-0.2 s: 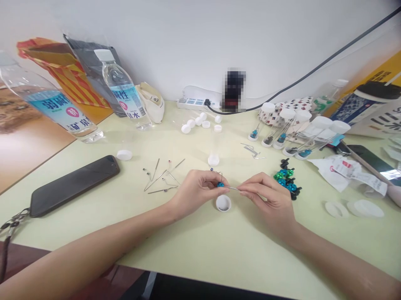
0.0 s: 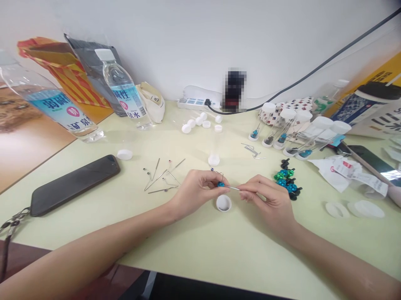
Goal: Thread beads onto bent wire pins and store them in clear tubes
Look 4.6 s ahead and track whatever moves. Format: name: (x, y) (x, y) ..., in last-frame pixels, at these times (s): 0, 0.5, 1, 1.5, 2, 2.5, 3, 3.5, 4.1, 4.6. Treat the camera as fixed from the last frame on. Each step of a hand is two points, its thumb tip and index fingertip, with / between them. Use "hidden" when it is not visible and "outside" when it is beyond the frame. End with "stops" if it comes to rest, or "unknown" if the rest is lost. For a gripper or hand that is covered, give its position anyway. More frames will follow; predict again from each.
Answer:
right hand: (247, 192)/(237, 192) (244, 193)/(238, 189) (246, 194)/(237, 189) (247, 191)/(240, 185) (246, 193)/(238, 193) (245, 195)/(236, 186) (240, 202)/(234, 185) (249, 192)/(236, 184) (248, 192)/(236, 190) (242, 194)/(235, 197)

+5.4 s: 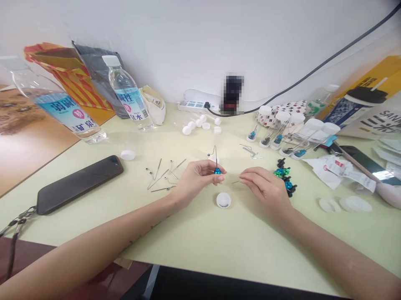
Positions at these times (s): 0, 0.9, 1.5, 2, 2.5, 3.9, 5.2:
blue metal bead fitting with bent wire pins: (217, 171) (216, 167) (225, 174) (228, 182) (227, 184) (232, 190) (231, 190)
black knob screw: (287, 151) (287, 151) (289, 150) (240, 189) (245, 183) (247, 193) (246, 193)
left hand: (226, 177)/(225, 173) (218, 166)/(223, 164) (226, 176)/(226, 173) (232, 186)/(229, 182) (230, 185)/(227, 183) (234, 193)/(230, 191) (235, 194)/(229, 188)
right hand: (246, 180)/(242, 180) (293, 158)/(287, 158) (292, 151)/(295, 154) (245, 193)/(229, 190) (252, 191)/(238, 181) (249, 200)/(247, 192) (249, 199)/(247, 195)

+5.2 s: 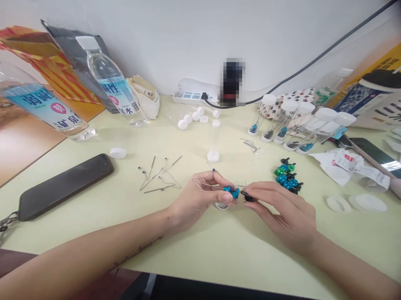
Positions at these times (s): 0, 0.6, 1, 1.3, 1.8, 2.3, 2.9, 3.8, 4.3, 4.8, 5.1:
right hand: (250, 202)/(249, 199) (252, 199)/(245, 192) (252, 199)/(248, 192) (255, 198)/(247, 195) (254, 201)/(247, 198) (254, 201)/(247, 199) (249, 200)/(245, 192) (251, 195)/(245, 189) (248, 198)/(239, 189) (248, 197)/(237, 202) (250, 198)/(237, 202)

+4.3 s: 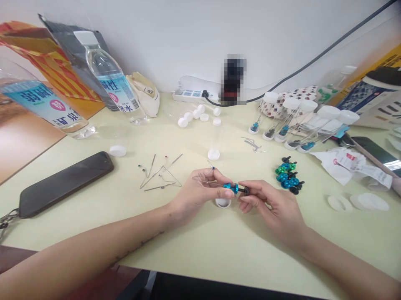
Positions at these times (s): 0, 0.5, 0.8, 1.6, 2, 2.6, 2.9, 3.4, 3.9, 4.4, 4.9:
right hand: (248, 196)/(239, 187) (248, 196)/(237, 201) (250, 197)/(238, 201) (247, 199)/(242, 193) (248, 199)/(243, 184) (247, 199)/(244, 183) (250, 197)/(247, 191) (247, 197)/(246, 187) (247, 199)/(245, 191) stops

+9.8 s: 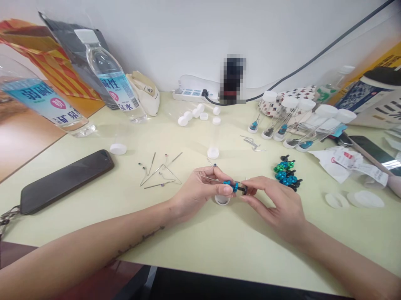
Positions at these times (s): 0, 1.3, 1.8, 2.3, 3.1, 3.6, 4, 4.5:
right hand: (246, 196)/(242, 188) (247, 195)/(244, 189) (264, 203)/(244, 189) (272, 205)/(246, 178) (271, 213)/(243, 181) (268, 207)/(244, 185) (267, 206)/(244, 182) (262, 208)/(241, 180)

